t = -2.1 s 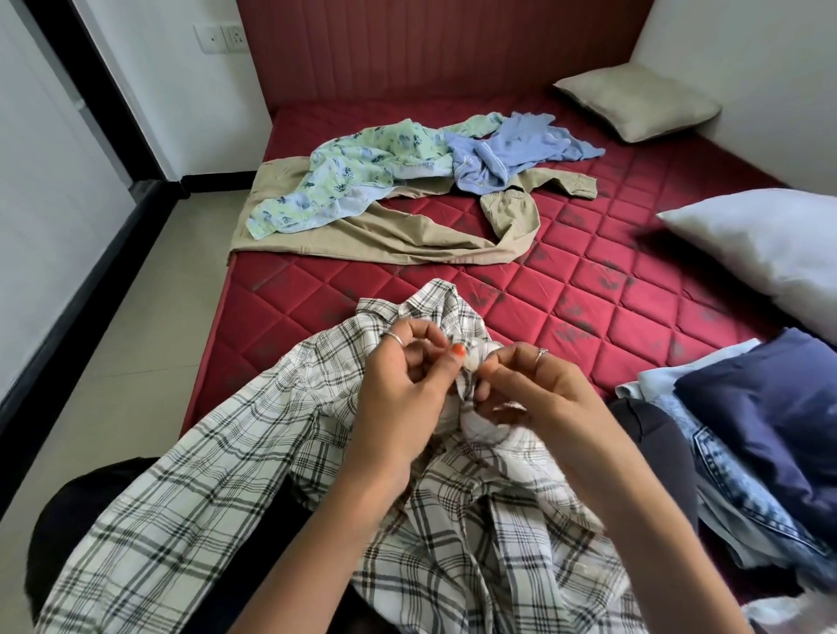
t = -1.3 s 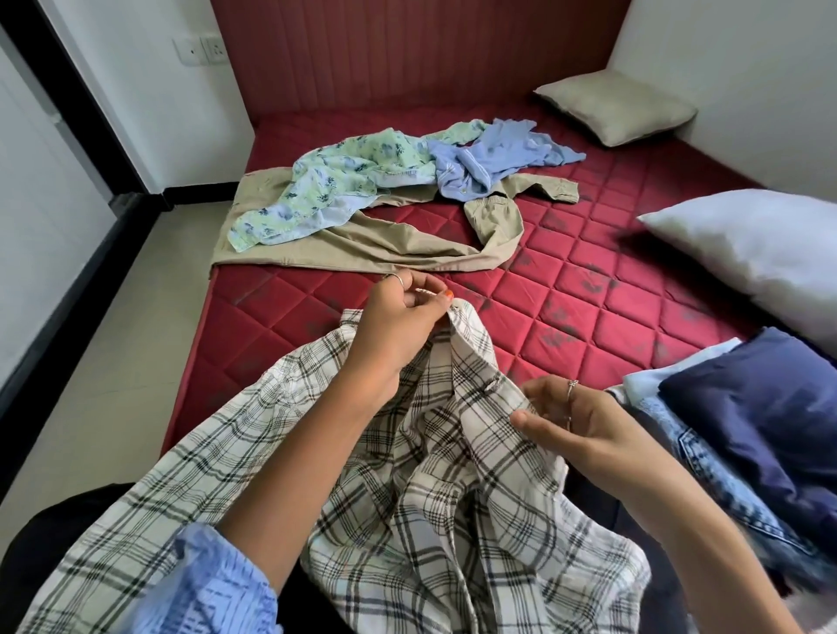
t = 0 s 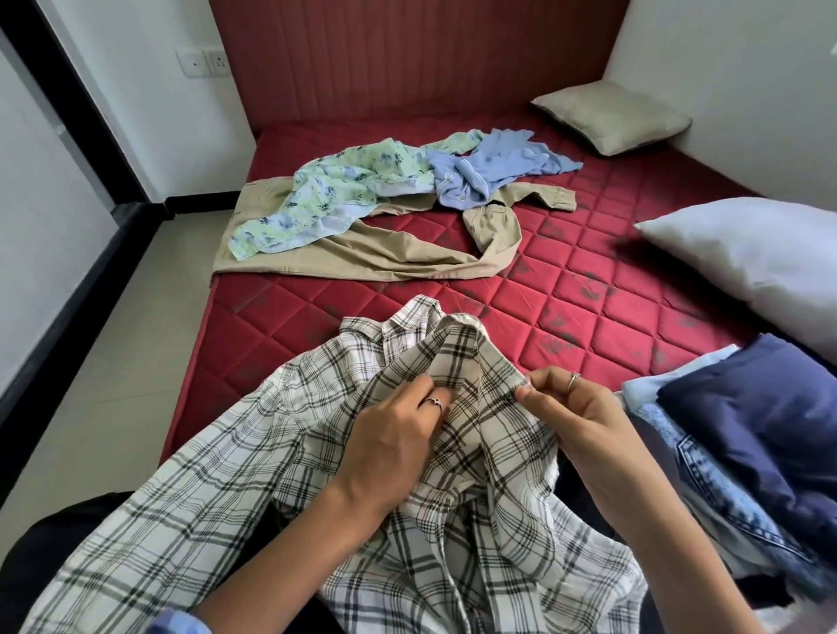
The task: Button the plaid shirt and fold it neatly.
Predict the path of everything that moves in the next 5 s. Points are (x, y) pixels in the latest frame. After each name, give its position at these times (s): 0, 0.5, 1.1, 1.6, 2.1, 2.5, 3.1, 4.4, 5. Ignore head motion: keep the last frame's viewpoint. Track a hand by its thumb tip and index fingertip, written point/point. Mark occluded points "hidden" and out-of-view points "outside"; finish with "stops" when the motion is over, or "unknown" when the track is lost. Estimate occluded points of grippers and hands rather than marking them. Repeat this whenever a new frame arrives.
white plaid shirt: (451, 494) (451, 496) (459, 513) (457, 515) (459, 519) (462, 520) (463, 526) (430, 544) (407, 482)
left hand: (431, 416)/(444, 400) (430, 419)/(439, 393) (448, 421)/(462, 391) (454, 422)/(461, 392) (453, 426)/(464, 407) (455, 430)/(466, 414) (462, 418)/(455, 409) (448, 463)/(452, 456) (323, 364)/(326, 370)
right hand: (514, 393)/(509, 396) (503, 388)/(500, 401) (463, 417)/(468, 418) (460, 421)/(462, 419) (475, 410)/(465, 430) (470, 426)/(467, 434) (459, 427)/(463, 434) (449, 428)/(468, 474) (502, 327)/(502, 352)

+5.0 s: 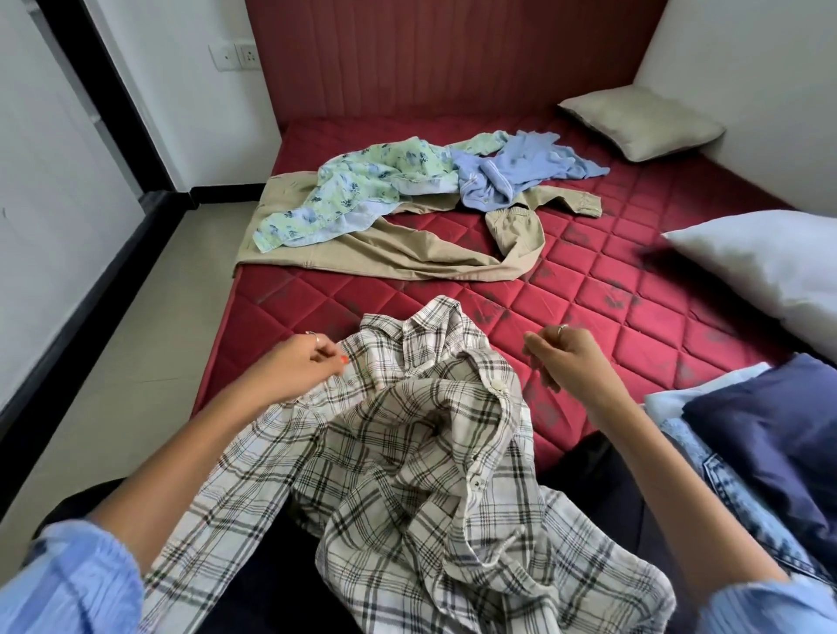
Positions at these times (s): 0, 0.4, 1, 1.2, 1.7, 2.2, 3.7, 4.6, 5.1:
white plaid shirt: (425, 484) (405, 474) (407, 459) (400, 406) (358, 46) outside outside outside outside
left hand: (346, 362)/(349, 367) (316, 356)/(296, 376) (294, 335)/(296, 347) (263, 257)/(269, 267) outside unknown
right hand: (527, 334)/(526, 358) (487, 358)/(505, 368) (498, 355)/(497, 360) (529, 303)/(522, 316) outside outside outside unknown

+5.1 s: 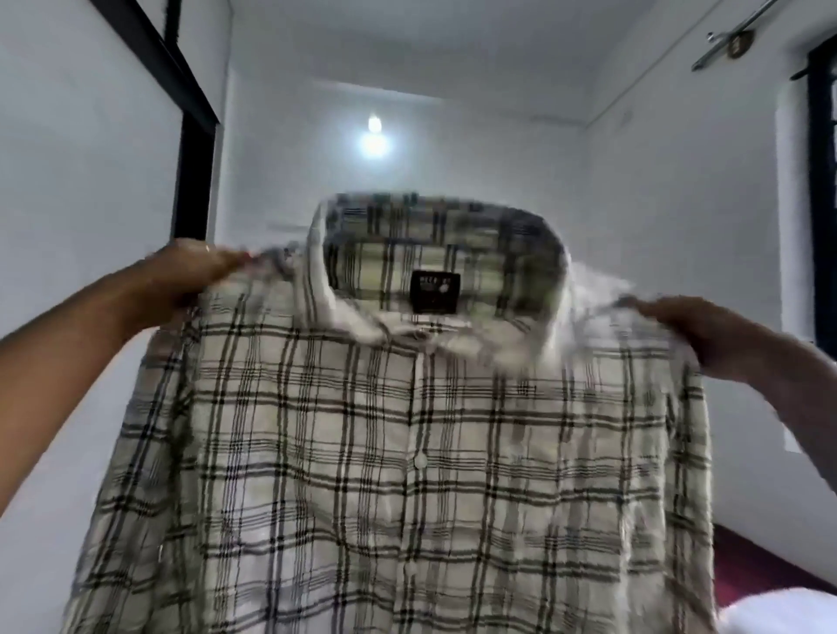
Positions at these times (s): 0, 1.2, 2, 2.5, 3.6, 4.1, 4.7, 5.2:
white plaid shirt: (425, 484) (430, 506) (421, 535) (452, 529) (452, 369) outside outside outside
left hand: (256, 257)/(255, 274) (440, 303)/(445, 303) (269, 291)/(275, 290) (324, 232)/(270, 232) (310, 74)/(225, 58) (319, 541)/(284, 558) outside outside
right hand: (630, 321)/(603, 333) (425, 307)/(467, 340) (627, 322)/(639, 326) (624, 283)/(635, 286) (720, 76)/(721, 88) (534, 529)/(537, 538) outside outside

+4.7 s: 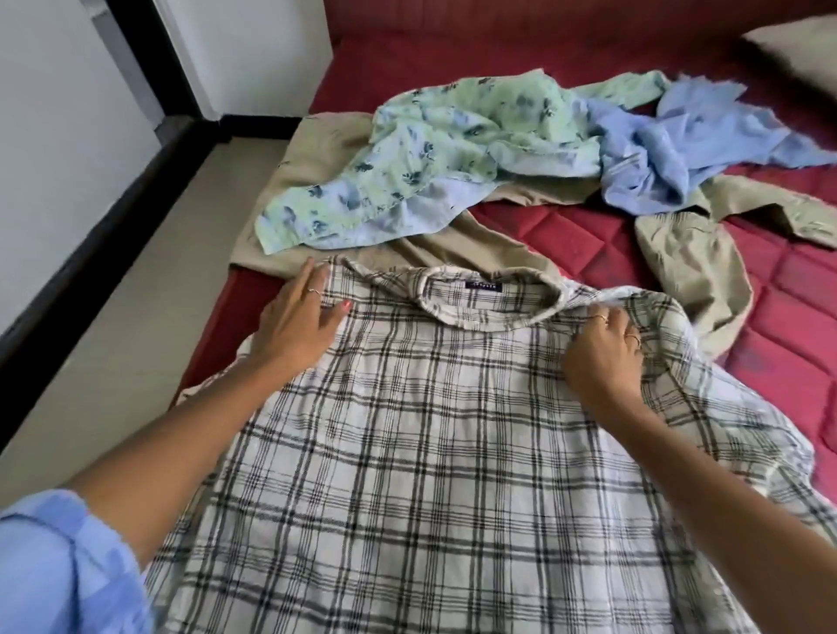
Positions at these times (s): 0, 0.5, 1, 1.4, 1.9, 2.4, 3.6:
white plaid shirt: (451, 484) (443, 498) (469, 559) (466, 578) (459, 508) (455, 535) outside
left hand: (346, 301)/(327, 262) (115, 493)/(58, 587) outside outside outside outside unknown
right hand: (587, 350)/(597, 314) (471, 295)/(472, 300) (244, 556)/(307, 486) (255, 566)/(332, 506) (253, 548)/(327, 476) (239, 570)/(307, 495) unknown

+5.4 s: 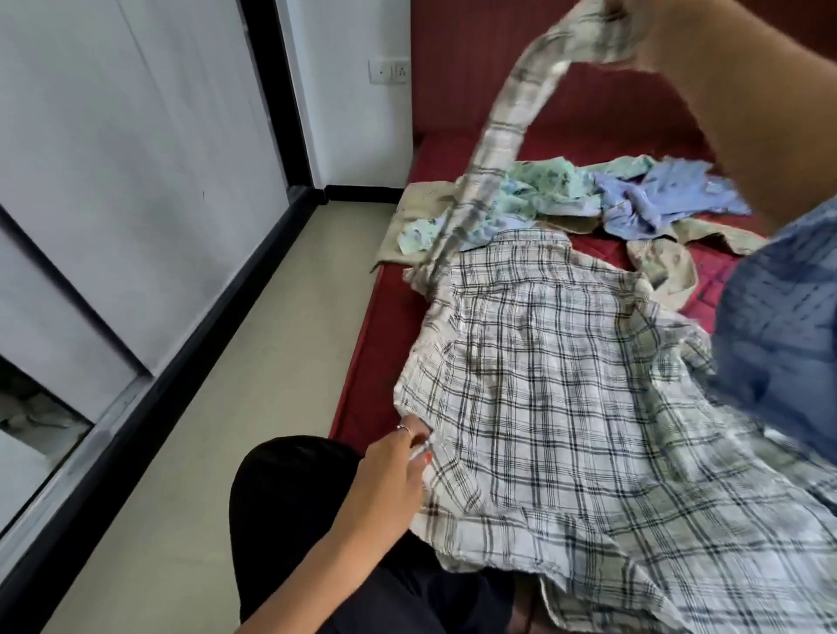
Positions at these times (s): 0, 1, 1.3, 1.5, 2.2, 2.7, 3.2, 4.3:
white plaid shirt: hidden hidden hidden (696, 446) (660, 434) (631, 424) (631, 418) (643, 409)

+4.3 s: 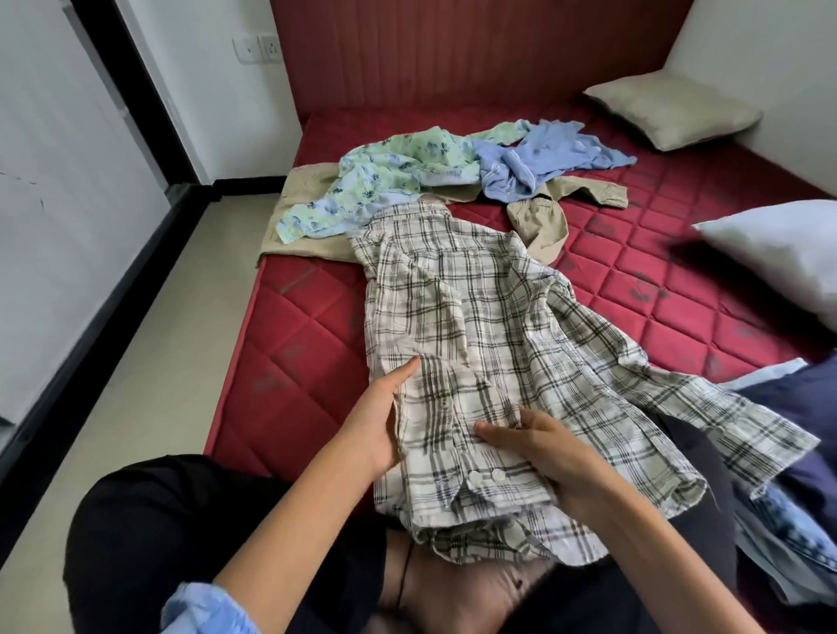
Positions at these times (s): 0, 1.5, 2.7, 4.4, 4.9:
white plaid shirt: (477, 366) (486, 375) (499, 357) (425, 367) (424, 336)
left hand: (433, 364)/(444, 374) (525, 464)/(504, 463) (545, 407)/(520, 396) (109, 146)/(119, 154) (296, 107)/(287, 88)
right hand: (469, 431)/(482, 437) (718, 442)/(754, 427) (556, 474)/(526, 488) (397, 516)/(423, 506) (403, 334)/(384, 368)

